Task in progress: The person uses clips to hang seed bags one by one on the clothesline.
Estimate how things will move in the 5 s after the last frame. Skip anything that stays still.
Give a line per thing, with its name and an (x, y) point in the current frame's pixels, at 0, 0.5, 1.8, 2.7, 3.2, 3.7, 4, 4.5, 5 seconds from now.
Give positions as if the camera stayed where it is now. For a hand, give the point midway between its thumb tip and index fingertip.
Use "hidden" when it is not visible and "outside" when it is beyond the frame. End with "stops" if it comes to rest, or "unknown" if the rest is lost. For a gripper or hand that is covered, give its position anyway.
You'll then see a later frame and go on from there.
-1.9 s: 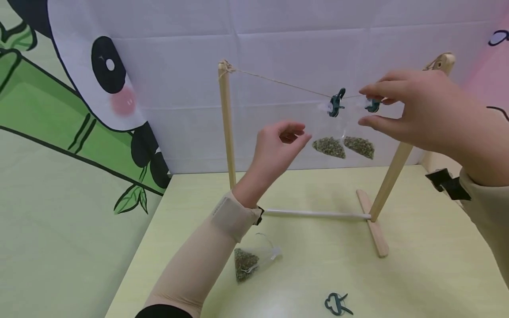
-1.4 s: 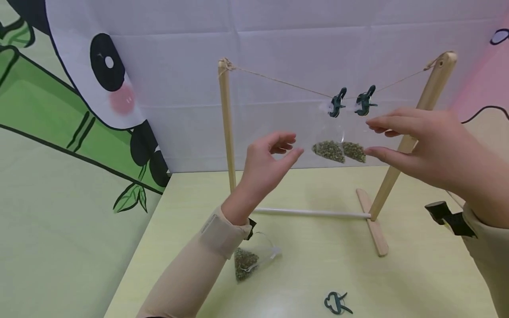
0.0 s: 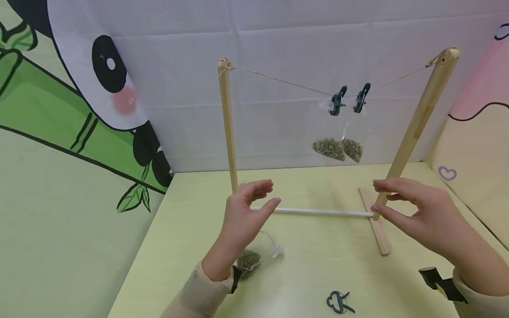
dark green plastic clip: (340, 302) (340, 302) (340, 302) (340, 302) (338, 299) (337, 296) (334, 289) (332, 273) (322, 265)
left hand: (270, 192) (270, 207) (284, 230) (298, 242) (301, 246) (300, 248) (301, 249) (304, 252) (310, 255)
right hand: (367, 199) (359, 216) (335, 274) (335, 298) (338, 299) (337, 298) (334, 293) (333, 279) (325, 271)

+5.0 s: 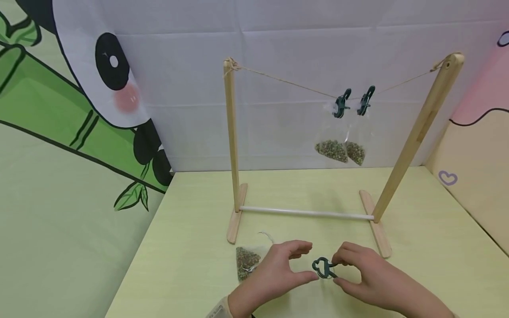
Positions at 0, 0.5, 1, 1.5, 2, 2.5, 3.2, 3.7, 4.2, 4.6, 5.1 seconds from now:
dark green plastic clip: (324, 268) (317, 264) (315, 257) (312, 256) (313, 256) (313, 258) (319, 256) (320, 257) (322, 257) (322, 249) (320, 224)
clear bag of seeds: (249, 261) (249, 261) (249, 261) (249, 261) (249, 261) (249, 261) (249, 261) (255, 264) (255, 266) (255, 259) (266, 239)
left hand: (310, 257) (313, 263) (311, 257) (308, 254) (306, 256) (302, 257) (271, 244) (265, 247) (264, 256) (259, 244) (264, 223)
right hand: (325, 274) (318, 270) (315, 261) (314, 260) (315, 261) (316, 262) (322, 261) (323, 262) (324, 261) (325, 254) (325, 229)

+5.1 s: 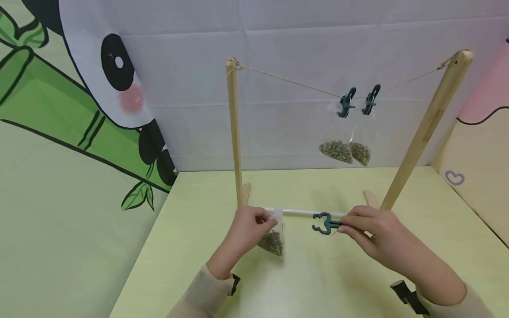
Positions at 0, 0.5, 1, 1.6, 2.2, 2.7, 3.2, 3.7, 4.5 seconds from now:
dark green plastic clip: (326, 223) (333, 182) (332, 141) (331, 92) (317, 93) (314, 97) (313, 102) (315, 102) (318, 103)
clear bag of seeds: (273, 238) (282, 208) (290, 177) (297, 145) (300, 131) (304, 134) (307, 138) (314, 139) (314, 139)
left hand: (269, 222) (276, 193) (284, 160) (290, 128) (294, 113) (298, 116) (298, 122) (299, 124) (284, 140)
right hand: (331, 229) (340, 189) (340, 148) (336, 95) (321, 94) (318, 102) (313, 109) (312, 106) (350, 123)

